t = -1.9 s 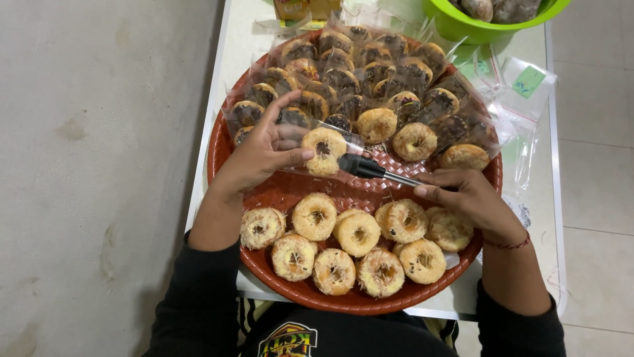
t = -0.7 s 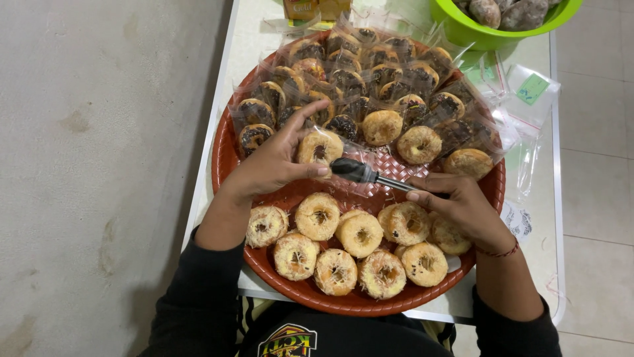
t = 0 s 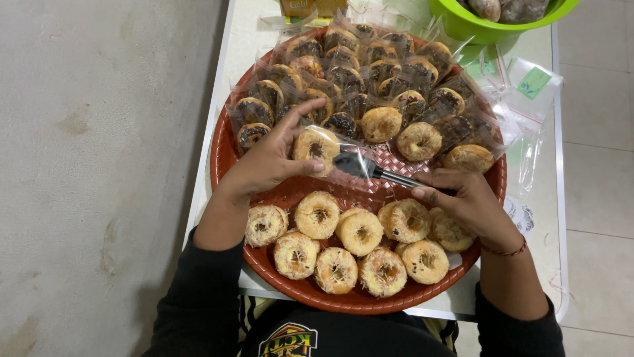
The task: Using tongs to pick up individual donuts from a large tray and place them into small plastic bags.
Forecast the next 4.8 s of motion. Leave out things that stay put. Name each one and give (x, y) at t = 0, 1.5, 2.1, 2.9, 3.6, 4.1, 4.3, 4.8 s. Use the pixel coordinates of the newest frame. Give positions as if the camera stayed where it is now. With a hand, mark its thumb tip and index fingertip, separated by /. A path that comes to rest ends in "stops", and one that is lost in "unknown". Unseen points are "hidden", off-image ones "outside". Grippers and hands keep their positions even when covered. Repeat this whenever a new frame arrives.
black-tipped metal tongs: (390, 177) (394, 188) (398, 192) stops
cheese donut in a clear bag: (316, 151) (297, 139) (298, 141) (301, 153) stops
small clear plastic bag: hidden hidden hidden (518, 160) (590, 133) (384, 191) stops
left hand: (318, 168)/(316, 99) (290, 147)/(290, 116) (288, 150)/(288, 98) (290, 123)/(292, 93) (285, 120)/(283, 90) (379, 207)/(373, 191) (374, 198)/(373, 191) (381, 206)/(382, 169)
right hand: (417, 191)/(411, 174) (437, 184)/(432, 163) (453, 177)/(448, 165) (504, 164)/(508, 146) (581, 148)/(611, 129) (395, 201)/(406, 182) (391, 211)/(406, 168) (409, 192)/(424, 164)

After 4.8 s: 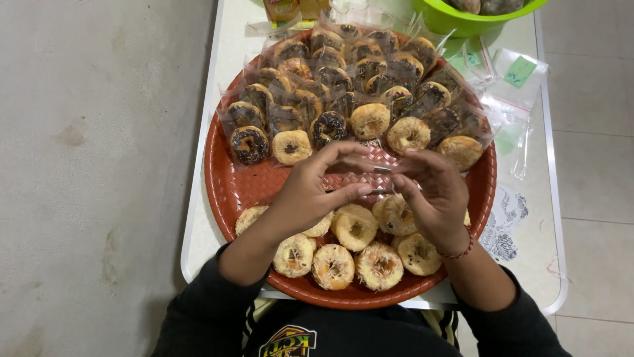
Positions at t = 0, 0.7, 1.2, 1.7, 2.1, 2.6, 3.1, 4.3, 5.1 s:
small clear plastic bag: (374, 176) (374, 187) (375, 210) (373, 207) (382, 190) (383, 180) (377, 185) (390, 180) (378, 187)
left hand: (370, 191)/(369, 155) (364, 190)/(361, 141) (366, 199)/(374, 154) (366, 194)/(374, 150) (360, 177)/(362, 150) (374, 197)/(375, 159) (382, 221)/(381, 156) (364, 204)/(345, 125) (373, 202)/(381, 162)
right hand: (398, 178)/(412, 149) (391, 192)/(391, 166) (427, 215)/(393, 209) (382, 215)/(378, 207) (392, 185)/(389, 179) (379, 198)/(376, 180) (376, 216)/(364, 186) (359, 215)/(355, 190) (357, 229)/(346, 188)

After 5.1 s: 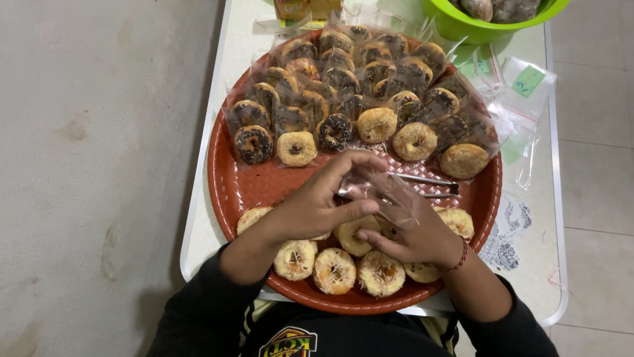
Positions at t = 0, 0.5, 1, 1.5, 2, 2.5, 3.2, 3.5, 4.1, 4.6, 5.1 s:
black-tipped metal tongs: (398, 185) (398, 185) (390, 187) (390, 187) (377, 209) (381, 203) (398, 188) (417, 177) (416, 176) (416, 173) (417, 167)
pale cheese donut: (315, 220) (315, 220) (315, 220) (315, 220) (315, 220) (313, 213) (327, 194) (349, 169) (346, 165) (347, 158) (351, 143)
small clear plastic bag: (381, 192) (328, 135) (287, 123) (296, 130) (295, 127) (295, 129) (297, 127) (299, 128) (301, 138) (298, 139) (302, 143)
left hand: (377, 208)/(386, 167) (320, 135)/(319, 116) (274, 117)/(275, 102) (283, 123)/(291, 105) (281, 121)/(289, 103) (286, 124)/(290, 105) (287, 125)/(292, 106) (287, 133)/(293, 107) (297, 152)/(309, 112) (297, 152)/(309, 107) (304, 162)/(314, 110)
right hand: (358, 234)/(349, 192) (427, 176)/(416, 165) (419, 199)/(401, 167) (423, 203)/(417, 172) (407, 226)/(402, 187) (411, 211)/(406, 193) (428, 200)/(419, 178) (447, 190)/(439, 172) (439, 189)/(432, 176) (436, 186)/(426, 176) (437, 179)/(425, 173)

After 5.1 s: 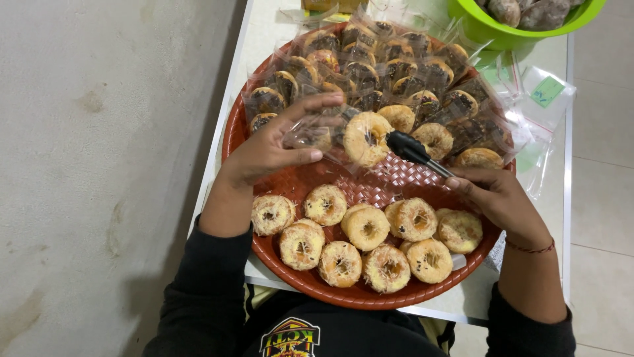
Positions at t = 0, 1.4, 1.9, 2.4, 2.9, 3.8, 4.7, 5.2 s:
black-tipped metal tongs: (436, 168) (421, 163) (423, 161) (419, 165) (418, 161) (419, 163) (410, 167) (408, 167)
pale cheese donut: (368, 139) (350, 135) (340, 129) (343, 133) (349, 130) (347, 133) (339, 139) (336, 138)
small clear plastic bag: (322, 134) (324, 132) (318, 130) (322, 133) (326, 131) (334, 132) (337, 137) (337, 139)
left hand: (322, 153)/(337, 102) (329, 146)/(326, 87) (325, 135)/(310, 78) (327, 137)/(316, 83) (321, 122)/(325, 91) (324, 139)/(333, 98) (324, 140)/(313, 88) (328, 145)/(316, 89)
right hand: (451, 182)/(438, 176) (435, 183)/(436, 162) (438, 191)/(446, 154) (431, 192)/(437, 148) (431, 185)/(443, 155) (428, 184)/(441, 158) (423, 184)/(430, 160) (420, 184)/(428, 159)

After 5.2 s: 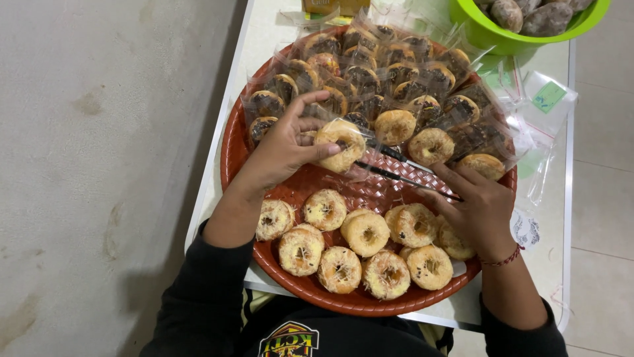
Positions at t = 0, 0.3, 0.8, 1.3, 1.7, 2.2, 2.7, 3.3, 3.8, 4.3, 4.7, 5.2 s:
black-tipped metal tongs: (410, 174) (409, 174) (407, 177) (405, 176) (417, 171) (408, 176) (401, 185) (401, 186) (418, 191) stops
pale cheese donut: (339, 145) (333, 148) (333, 151) (331, 153) (318, 137) (272, 131) (265, 155) (268, 138) stops
small clear plastic bag: (339, 145) (335, 148) (336, 151) (336, 155) (325, 135) (268, 126) (263, 147) (268, 131) stops
small clear plastic bag: hidden hidden hidden hidden hidden hidden hidden hidden hidden hidden (534, 174) (602, 148)
left hand: (330, 151)/(318, 94) (336, 160)/(329, 101) (335, 157)/(325, 99) (345, 165)/(335, 106) (323, 132)/(319, 99) (259, 135)/(264, 116) (249, 159)/(258, 136) (252, 137)/(252, 110) (255, 142)/(252, 87) (339, 145)/(320, 88) (352, 150)/(346, 104) (347, 143)/(342, 104)
right hand: (423, 190)/(431, 165) (431, 191)/(432, 181) (424, 191)/(429, 182) (418, 190)/(423, 173) (433, 196)/(449, 164) (432, 185)/(430, 160) (427, 193)/(426, 165) (433, 188)/(433, 166) (509, 166)/(500, 158) (520, 176)/(527, 162) (528, 168)/(530, 162) (619, 154)/(601, 152)

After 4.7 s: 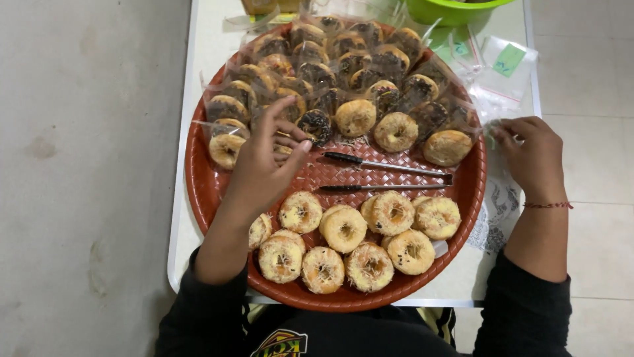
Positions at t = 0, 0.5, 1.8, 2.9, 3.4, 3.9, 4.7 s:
small clear plastic bag: (503, 137) (560, 100) (362, 170) (308, 145) (319, 152) (325, 175) (328, 178)
left hand: (306, 145)/(292, 99) (299, 138)/(286, 99) (342, 190)/(333, 183) (309, 155)/(306, 154) (309, 165)/(315, 140) (322, 190)/(339, 144) (326, 196)/(343, 144)
right hand: (497, 132)/(498, 125) (576, 104)/(560, 104) (387, 177)/(411, 141) (510, 116)/(528, 100) (548, 104)/(549, 118) (368, 165)/(351, 161) (369, 167)/(348, 158)

